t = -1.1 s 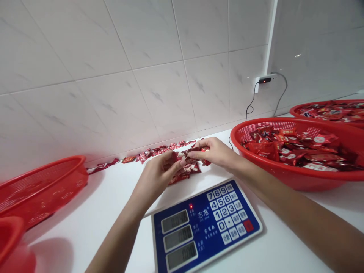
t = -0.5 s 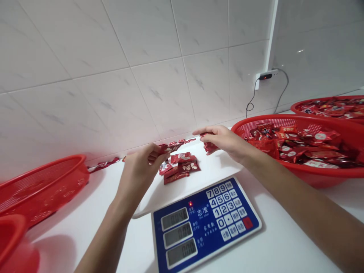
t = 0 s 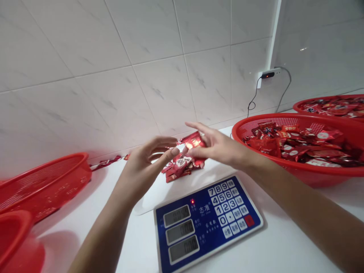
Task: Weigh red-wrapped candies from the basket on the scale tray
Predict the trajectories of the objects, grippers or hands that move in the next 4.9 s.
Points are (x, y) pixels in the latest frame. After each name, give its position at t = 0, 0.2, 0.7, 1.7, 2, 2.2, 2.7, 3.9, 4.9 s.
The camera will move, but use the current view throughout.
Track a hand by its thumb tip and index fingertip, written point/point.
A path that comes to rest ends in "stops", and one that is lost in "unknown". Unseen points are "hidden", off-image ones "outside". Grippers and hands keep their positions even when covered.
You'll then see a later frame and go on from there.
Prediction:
small pile of red-wrapped candies: (182, 168) (182, 168) (182, 168) (182, 168) (182, 168) (182, 168) (182, 168) (182, 168) (177, 148)
red candy with gold print: (194, 142) (188, 160) (185, 157) (184, 152) (184, 154) (184, 153) (188, 156) hidden hidden
left hand: (178, 149)/(177, 146) (186, 156)/(176, 155) (187, 162)/(183, 166) (186, 153)/(185, 156) (186, 154)/(187, 156) (184, 154)/(183, 159) (164, 142)/(164, 147) (194, 170)/(184, 142) (191, 144)/(185, 143)
right hand: (187, 152)/(183, 125) (181, 173)/(181, 129) (191, 160)/(184, 155) (189, 151)/(189, 146) (188, 152)/(190, 146) (189, 151)/(189, 145) (197, 130)/(199, 121) (198, 153)/(194, 144) (207, 152)/(200, 146)

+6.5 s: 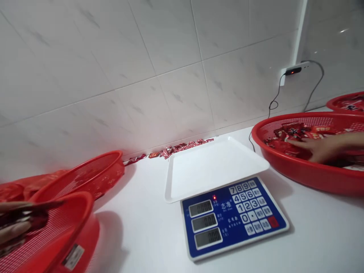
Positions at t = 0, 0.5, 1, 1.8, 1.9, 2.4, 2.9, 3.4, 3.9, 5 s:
large flat red packet: hidden hidden (282, 113) (201, 137) (200, 134) (199, 149) (205, 163) stops
red and white patterned candy: hidden hidden hidden hidden hidden (223, 135) (220, 134) (211, 142) (209, 153) (208, 149)
red candy with round white label: hidden hidden hidden (238, 158) (239, 156) (248, 149) (248, 149) (242, 157) (245, 161) (244, 158)
right hand: (297, 161)/(280, 140) (288, 132)/(283, 129) (295, 116)/(288, 109) (206, 149)/(207, 148) (208, 145)/(205, 142) (217, 134)/(219, 136) (215, 132)/(218, 136) (211, 141)/(207, 143) (213, 153)/(210, 156) (211, 149)/(213, 149)

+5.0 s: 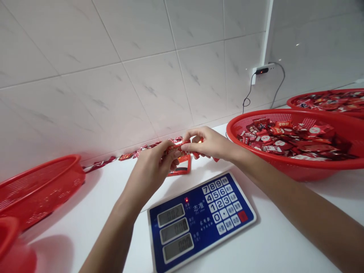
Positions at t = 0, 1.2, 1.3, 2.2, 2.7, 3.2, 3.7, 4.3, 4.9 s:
red and white patterned candy: (177, 150) (189, 162) stops
red candy with round white label: (215, 158) (211, 163) (212, 161) (206, 148) (189, 144) (174, 143) (174, 141) (178, 147) (179, 148)
left hand: (179, 150)/(177, 159) (193, 157)/(192, 153) (189, 154)/(185, 152) (167, 148)/(164, 159) (192, 150)/(190, 159) (180, 148)/(176, 150) (170, 146)/(172, 147) (183, 151)/(176, 157) (185, 151)/(178, 156)
right hand: (180, 149)/(184, 150) (172, 143)/(179, 151) (173, 147)/(180, 152) (190, 139)/(184, 134) (184, 136)/(176, 123) (173, 147)/(172, 147) (175, 135)/(176, 144) (182, 149)/(185, 139) (183, 150)/(186, 140)

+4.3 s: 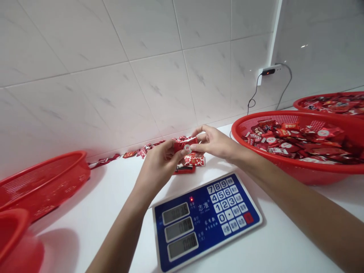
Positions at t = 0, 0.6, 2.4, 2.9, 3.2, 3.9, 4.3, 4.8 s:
red candy with round white label: (185, 146) (186, 147) (179, 157) (179, 157) (179, 157) (179, 157) (179, 157) hidden
orange-red candy: hidden hidden hidden (239, 112) (177, 146) (178, 144) (174, 140) (184, 154)
dark red candy with white label: hidden hidden hidden (245, 93) (189, 132) (199, 132) (192, 142) (202, 137)
left hand: (190, 150)/(183, 156) (192, 150)/(184, 155) (169, 141)/(167, 151) (173, 138)/(173, 145) (186, 148)/(184, 158) (175, 149)/(174, 150) (163, 144)/(166, 146) (176, 152)/(179, 155)

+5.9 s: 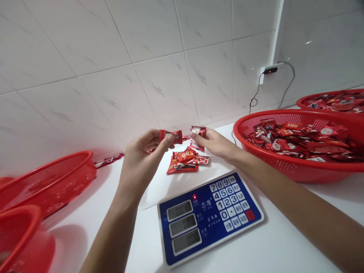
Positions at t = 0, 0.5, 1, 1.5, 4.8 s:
dark red candy with white label: (198, 138) (206, 152) (206, 152) (206, 152) hidden
small red candy with dark label: (171, 137) (170, 135) (172, 136) (203, 119) hidden
left hand: (176, 136)/(176, 140) (176, 133)/(175, 138) (176, 134)/(176, 138) (201, 144)/(188, 125) (177, 153)/(175, 150)
right hand: (188, 134)/(187, 134) (195, 125)/(195, 120) (192, 129)/(191, 124) (203, 116)/(208, 119) (245, 114)/(248, 108)

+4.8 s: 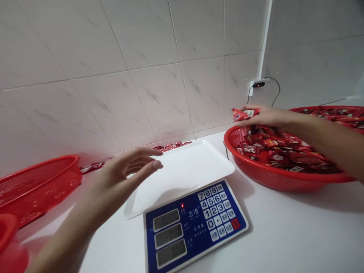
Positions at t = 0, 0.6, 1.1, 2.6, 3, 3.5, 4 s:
handful of red-wrapped candies: (246, 115) (184, 156) (198, 149) (196, 150) (197, 150) (194, 158) (196, 155)
red candy packet with black and white emblem: hidden (176, 156) (164, 159) hidden hidden (171, 171) (171, 171)
left hand: (165, 163)/(164, 159) (182, 156)/(175, 154) (166, 159)/(165, 153) (188, 156)/(182, 150) (183, 161)/(177, 149) (179, 159)/(170, 166) (171, 145)/(173, 160)
right hand: (233, 125)/(235, 120) (178, 166)/(173, 156) (184, 150)/(176, 139) (178, 138)/(176, 132) (179, 134)/(179, 142) (169, 156)/(169, 162) (172, 150)/(170, 156)

